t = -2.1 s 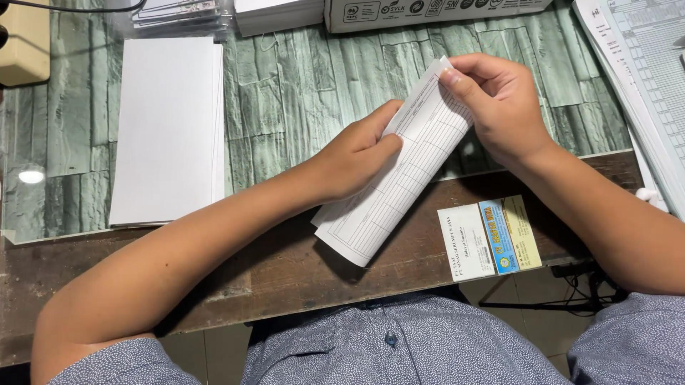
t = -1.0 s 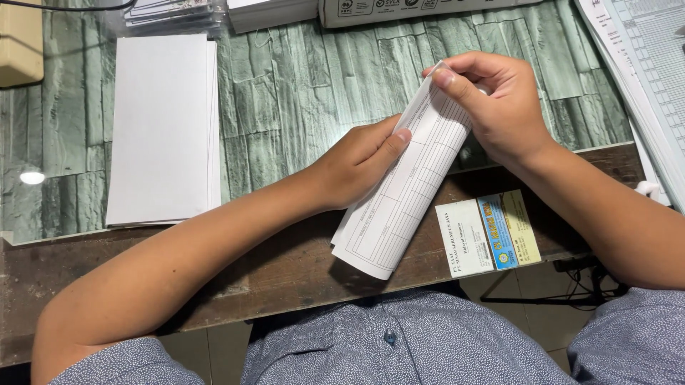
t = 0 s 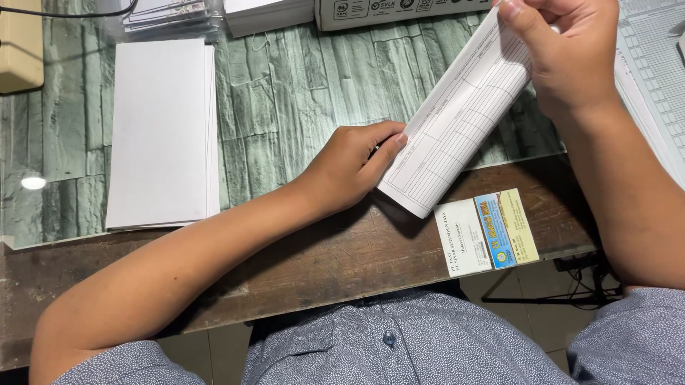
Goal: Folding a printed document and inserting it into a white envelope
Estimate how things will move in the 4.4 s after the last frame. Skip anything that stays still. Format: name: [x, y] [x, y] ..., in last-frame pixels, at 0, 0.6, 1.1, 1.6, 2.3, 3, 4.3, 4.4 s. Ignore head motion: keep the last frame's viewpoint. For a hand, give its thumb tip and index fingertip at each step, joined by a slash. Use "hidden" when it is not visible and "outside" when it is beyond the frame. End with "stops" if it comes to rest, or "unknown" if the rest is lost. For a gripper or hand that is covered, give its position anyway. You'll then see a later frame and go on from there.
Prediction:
printed paper form: [460, 112] [443, 121] [429, 142] [427, 141] [429, 137] [419, 131] [403, 123] [392, 119]
left hand: [403, 140]/[415, 141] [390, 149]/[402, 131] [375, 161]/[379, 154] [405, 189]/[386, 158] [419, 190]/[389, 159] [442, 173]/[451, 139] [443, 148]/[445, 151] [430, 124]/[432, 133]
right hand: [502, 3]/[502, 2] [471, 29]/[476, 30] [443, 64]/[447, 63] [439, 78]/[446, 70] [473, 147]/[466, 89] [472, 147]/[462, 90] [489, 132]/[469, 101] [481, 116]/[478, 106]

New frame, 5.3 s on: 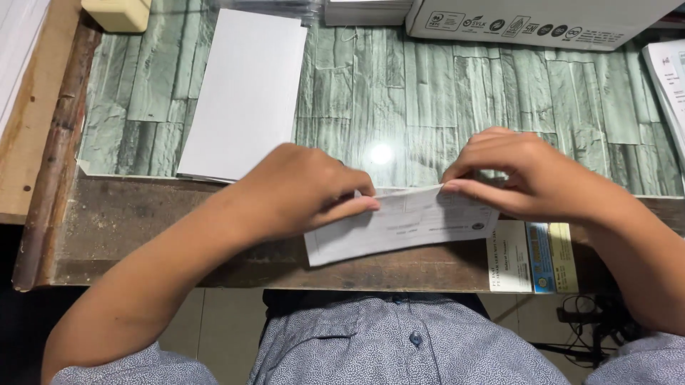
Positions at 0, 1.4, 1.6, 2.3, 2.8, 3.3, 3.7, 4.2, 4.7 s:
printed paper form: [401, 222] [379, 192] [384, 186] [410, 165] [394, 160] [396, 163] [321, 149] [420, 133] [406, 139]
white envelope with patterned flap: hidden hidden hidden hidden outside outside [389, 118] [391, 195] [394, 203]
left hand: [375, 208]/[368, 203] [328, 168]/[317, 169] [328, 169]/[300, 173] [318, 86]/[309, 62] outside/[349, 6] outside [407, 193]/[432, 183] [369, 170]/[399, 137] [377, 171]/[396, 147]
right hand: [456, 192]/[443, 189] [465, 155]/[462, 162] [470, 143]/[468, 153] [469, 127]/[462, 104] [430, 181]/[435, 161] [440, 171]/[439, 161] [460, 184]/[449, 118] [448, 159]/[419, 141] [460, 162]/[434, 121]

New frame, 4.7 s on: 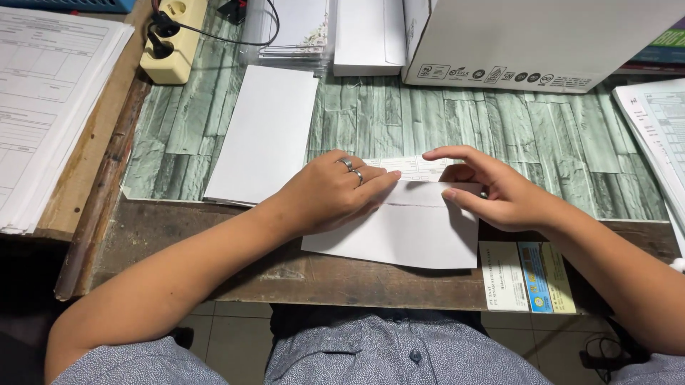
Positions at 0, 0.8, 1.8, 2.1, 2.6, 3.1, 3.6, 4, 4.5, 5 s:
printed paper form: [398, 168] [399, 156] [482, 122] [488, 125] [493, 127] [498, 132] [504, 149] [475, 178] [453, 188] [455, 185]
white envelope with patterned flap: [392, 225] [383, 218] [400, 198] [408, 226] [399, 237] [396, 235] [398, 233] [408, 255] [414, 256] [398, 228]
left hand: [376, 197]/[391, 175] [372, 188]/[372, 165] [379, 225]/[381, 170] [373, 230]/[390, 193] [383, 215]/[384, 196] [379, 211]/[394, 189] [386, 209]/[393, 190] [396, 221]/[396, 221] [398, 215]/[402, 221] [397, 196]/[397, 199]
right hand: [447, 188]/[423, 154] [437, 204]/[430, 154] [472, 150]/[496, 133] [481, 151]/[500, 118] [483, 149]/[504, 135] [514, 159]/[510, 139] [496, 174]/[513, 126] [475, 165]/[472, 154] [449, 177]/[444, 139] [452, 181]/[446, 124]

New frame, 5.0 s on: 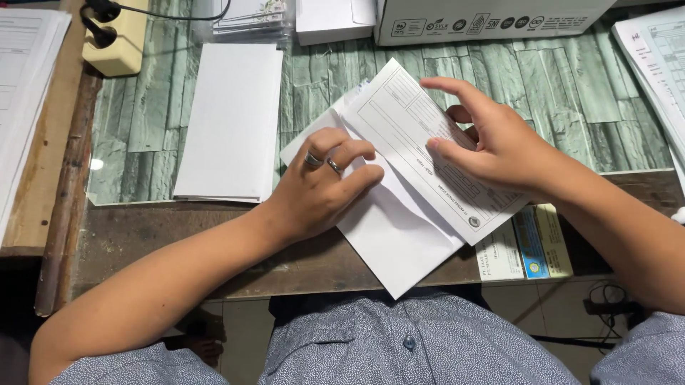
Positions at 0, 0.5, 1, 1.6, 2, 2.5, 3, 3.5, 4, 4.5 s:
printed paper form: [433, 152] [433, 119] [409, 127] [384, 123] [371, 132] [377, 117] [379, 158] [384, 166] hidden hidden
white envelope with patterned flap: [375, 205] [369, 186] [359, 180] [361, 178] [352, 164] [371, 150] [377, 174] [374, 176] [389, 154] [371, 179]
left hand: [370, 170]/[371, 173] [361, 156]/[363, 153] [356, 152]/[358, 144] [355, 144]/[358, 138] [345, 137]/[357, 134] [350, 138]/[341, 135] [360, 161]/[362, 166] [362, 165]/[360, 167] [348, 136]/[341, 99] [338, 163]/[339, 132]
right hand: [432, 146]/[422, 82] [446, 121]/[442, 111] [426, 140]/[424, 82] [435, 132]/[422, 108] [428, 172]/[396, 141] [455, 112]/[446, 93] [427, 182]/[423, 153] [431, 178]/[422, 166] [461, 125]/[455, 105] [440, 138]/[425, 118]

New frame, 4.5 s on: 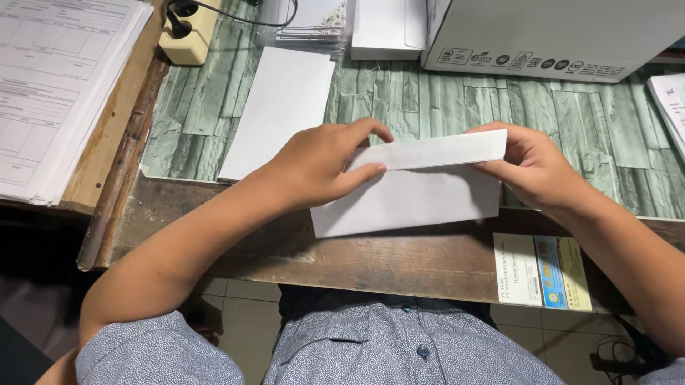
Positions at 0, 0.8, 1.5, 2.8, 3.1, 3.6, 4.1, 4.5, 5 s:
white envelope with patterned flap: [407, 190] [272, 86] [278, 115] [285, 120] [285, 121] [284, 120] [284, 120] [281, 118] [283, 123]
left hand: [382, 170]/[385, 142] [212, 5]/[263, 27] [258, 87]/[271, 73] [331, 117]/[314, 66] [330, 119]/[321, 71] [320, 111]/[321, 74] [329, 115]/[309, 109] [334, 161]/[317, 107] [316, 86]/[312, 86]
right hand: [477, 161]/[464, 142] [460, 162]/[441, 160] [458, 169]/[441, 165] stops

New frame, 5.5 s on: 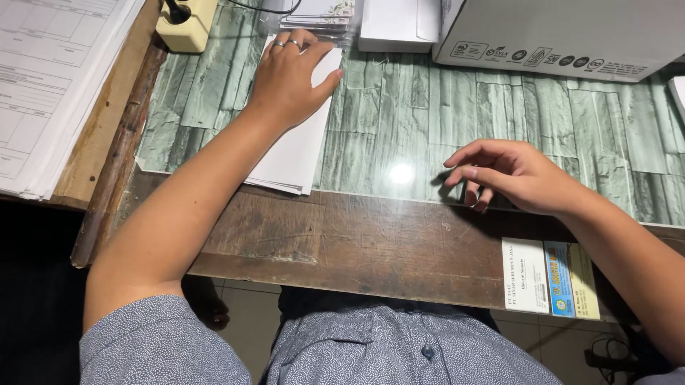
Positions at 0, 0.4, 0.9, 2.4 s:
left hand: [337, 71]/[330, 50] [339, 75]/[327, 53] [338, 80]/[325, 50] [339, 105]/[303, 28]

